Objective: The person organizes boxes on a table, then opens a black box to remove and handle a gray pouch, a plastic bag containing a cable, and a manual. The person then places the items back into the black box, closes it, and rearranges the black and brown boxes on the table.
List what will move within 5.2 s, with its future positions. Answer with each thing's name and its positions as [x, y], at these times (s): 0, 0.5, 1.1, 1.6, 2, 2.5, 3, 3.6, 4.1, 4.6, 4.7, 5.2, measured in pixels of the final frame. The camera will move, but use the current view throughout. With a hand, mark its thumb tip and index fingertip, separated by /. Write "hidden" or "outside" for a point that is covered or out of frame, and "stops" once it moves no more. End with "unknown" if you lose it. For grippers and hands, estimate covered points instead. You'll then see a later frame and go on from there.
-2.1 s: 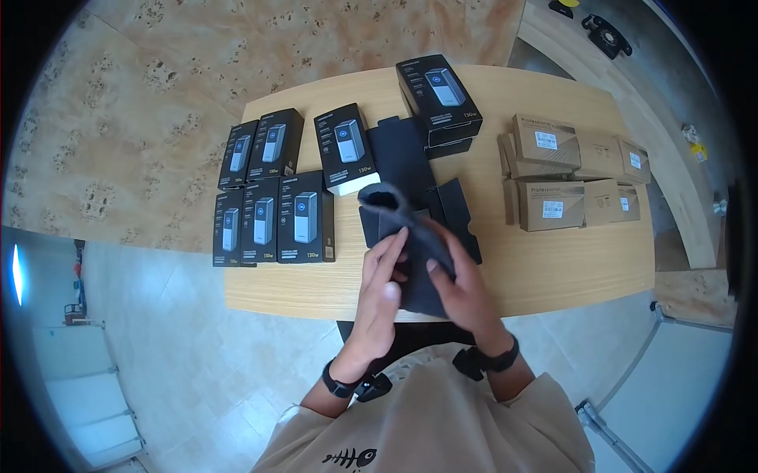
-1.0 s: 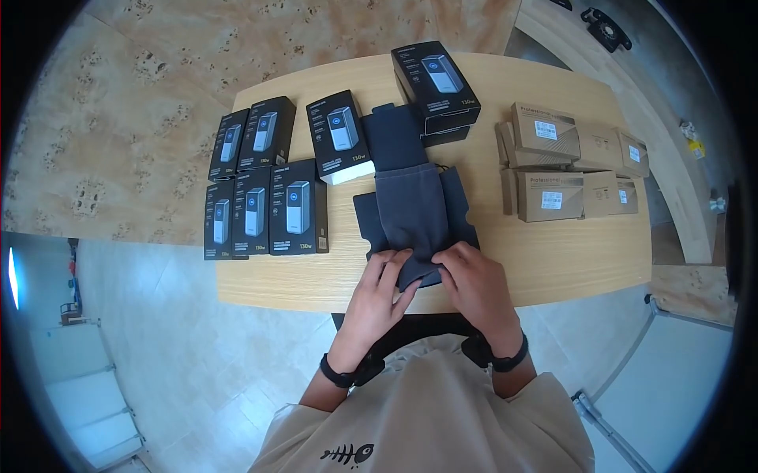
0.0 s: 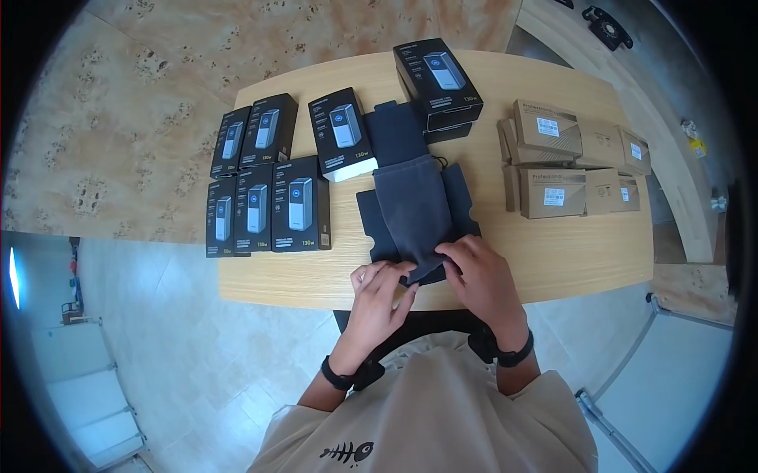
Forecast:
gray fabric pouch: [415, 215] [420, 217] [420, 211] [416, 208] [415, 206] [415, 202] [415, 194] [416, 197] [417, 196] [417, 200] [418, 202] [420, 209]
left hand: [415, 290]/[412, 271] [422, 297]/[425, 267] [427, 287]/[427, 261] [438, 294]/[432, 262] [443, 287]/[433, 261] [427, 262]/[420, 228] [430, 262]/[426, 227] [426, 263]/[424, 238] [425, 270]/[420, 244] [407, 256]/[410, 223] [410, 254]/[412, 218] [430, 254]/[429, 228]
right hand: [451, 262]/[445, 252] [458, 264]/[451, 253] [450, 264]/[446, 252] [450, 274]/[443, 249] [465, 269]/[453, 253] [453, 270]/[443, 254] [438, 255]/[430, 223] [429, 239]/[425, 208] [420, 236]/[413, 205] [418, 242]/[416, 222] [423, 246]/[421, 226] [439, 245]/[432, 213]

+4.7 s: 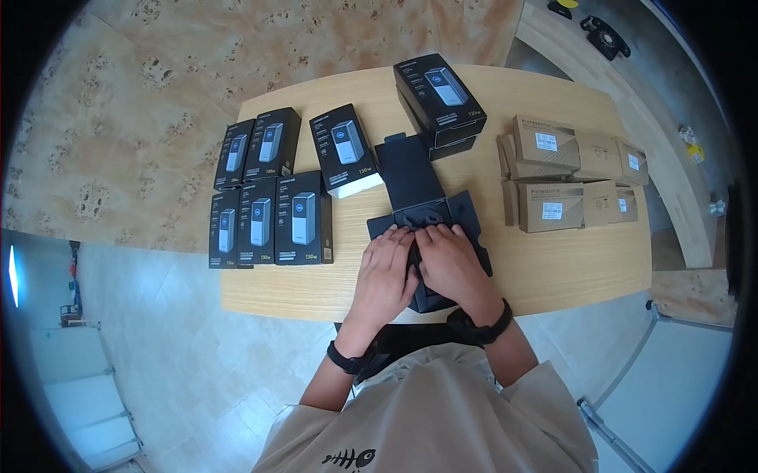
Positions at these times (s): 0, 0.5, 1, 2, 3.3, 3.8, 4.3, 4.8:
gray fabric pouch: [419, 218] [421, 224] [421, 236] [435, 231] [431, 225] [434, 242] [427, 235] [435, 248]
left hand: [411, 269]/[413, 234] [431, 268]/[429, 244] [398, 280]/[388, 244] [431, 312]/[426, 270] [432, 307]/[425, 274] [433, 306]/[428, 273] [433, 306]/[426, 276] [426, 300]/[426, 271]
right hand: [424, 261]/[422, 241] [439, 260]/[433, 228] [437, 252]/[433, 232] [444, 276]/[437, 261] [434, 253]/[436, 246] [449, 253]/[446, 219] [432, 259]/[429, 218] [479, 266]/[485, 249]

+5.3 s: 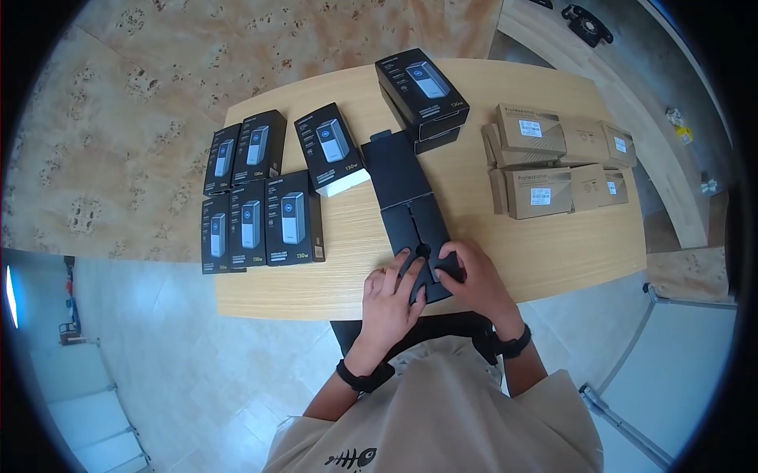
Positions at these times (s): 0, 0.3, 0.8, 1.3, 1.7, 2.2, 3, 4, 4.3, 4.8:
black inner box with robot drawing: [417, 239] [409, 242] [406, 244] [407, 245] [405, 244] [398, 246] [397, 247] [398, 263] [391, 276] [392, 276]
left hand: [419, 292]/[419, 262] [416, 285]/[416, 259] [414, 286]/[408, 259] [417, 285]/[412, 258] [414, 285]/[410, 258] [405, 304]/[400, 276] [407, 314]/[407, 293] [405, 315]/[385, 297] [398, 320]/[362, 294] [392, 320]/[366, 294]
right hand: [441, 272]/[446, 253] [429, 283]/[436, 262] [424, 287]/[419, 263] [425, 282]/[429, 271] [424, 281]/[429, 274] [414, 277]/[419, 268] [417, 211]/[415, 191] [432, 234]/[421, 228] [408, 310]/[409, 273] [414, 316]/[410, 287]

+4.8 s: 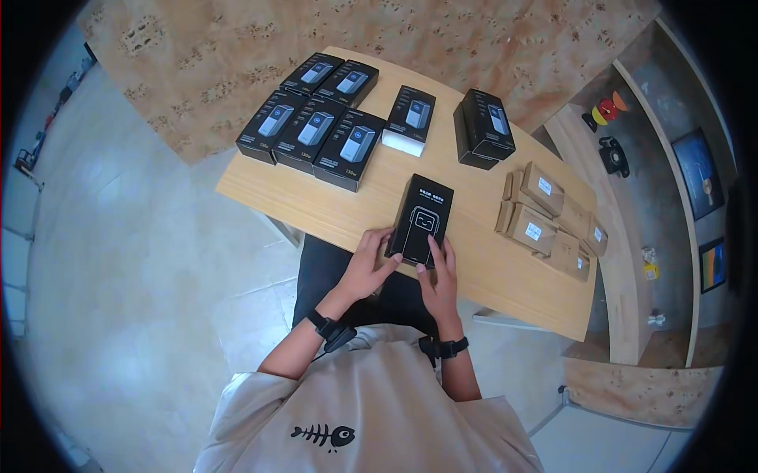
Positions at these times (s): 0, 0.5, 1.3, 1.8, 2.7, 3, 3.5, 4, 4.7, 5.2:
black inner box with robot drawing: [420, 222] [434, 221] [465, 226] [461, 232] [469, 238] [465, 241] [457, 244] [444, 263] [443, 269] [447, 268]
black 130W printed box sleeve: [410, 118] [410, 118] [410, 118] [410, 118] [421, 155] [415, 174] [393, 217] [386, 223] [382, 228] [395, 237]
left hand: [401, 259]/[390, 228] [421, 257]/[403, 222] [437, 265]/[427, 210] [407, 182]/[407, 181] [433, 132]/[411, 118] [415, 153]/[390, 147] [367, 213]/[360, 211] [362, 208]/[356, 207] [356, 212]/[354, 212] [371, 220]/[367, 215]
right hand: [418, 266]/[429, 238] [459, 222]/[453, 231] [449, 228]/[465, 206] [444, 231]/[460, 197] [465, 234]/[477, 217] [465, 236]/[477, 219] [457, 241]/[463, 223] [451, 262]/[448, 247] [453, 266]/[448, 256] [450, 259]/[449, 246]

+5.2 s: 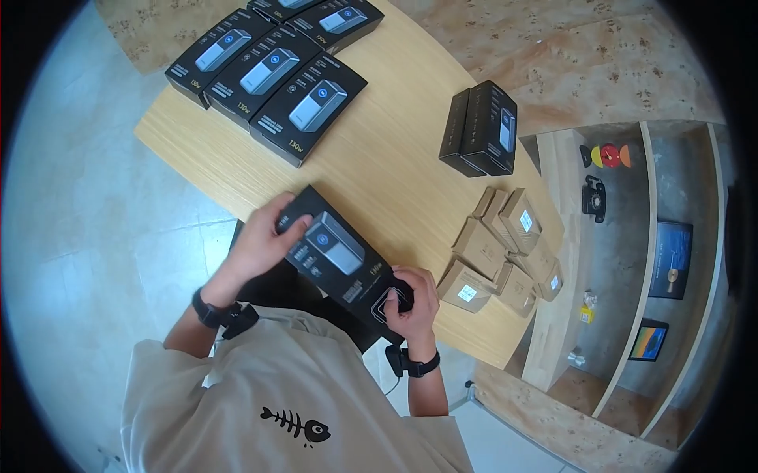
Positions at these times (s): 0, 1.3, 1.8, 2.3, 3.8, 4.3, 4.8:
black inner box with robot drawing: [386, 300] [401, 283] hidden hidden hidden hidden hidden
black 130W printed box sleeve: [333, 246] [358, 246] [365, 247] [360, 244] [388, 229] [389, 226] [386, 219]
left hand: [307, 220]/[303, 209] [330, 230]/[325, 182] [342, 230]/[337, 185] [312, 233]/[317, 208] [332, 262]/[344, 233] [329, 253]/[345, 228] [329, 248]/[350, 210]
right hand: [392, 289]/[396, 275] [428, 284]/[442, 244] [414, 268]/[425, 235] [399, 275]/[404, 271] [379, 273]/[385, 259] [382, 274]/[388, 273] [400, 255]/[418, 236]

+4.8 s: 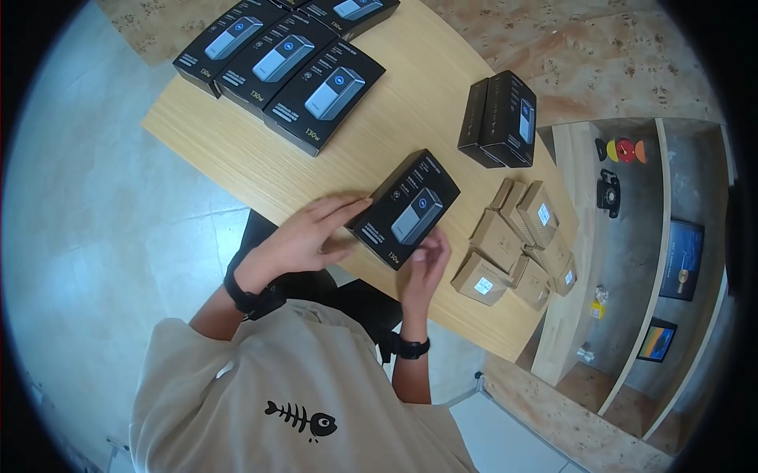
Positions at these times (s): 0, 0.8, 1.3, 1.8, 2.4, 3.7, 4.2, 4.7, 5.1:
black 130W printed box sleeve: [405, 209] [405, 208] [404, 209] [400, 191] [379, 137] [378, 128] stops
black 130W product box: [510, 118] [510, 118] [510, 118] [510, 118] [510, 118] [510, 118] [504, 159] [411, 259] [413, 258]
left hand: [347, 239]/[369, 201] [347, 240]/[368, 201] [348, 240]/[368, 202] [332, 210]/[329, 203] [342, 202]/[340, 192] [335, 206]/[343, 191] [335, 206]/[342, 192] [375, 253]/[380, 193] [387, 266]/[394, 212]
right hand: [418, 247]/[437, 227] [452, 198]/[453, 186] [450, 200]/[453, 186] [410, 239]/[432, 216] [374, 199]/[395, 169] [508, 154]/[526, 142] [472, 186]/[526, 193] [391, 303]/[453, 282] [396, 308]/[456, 274]

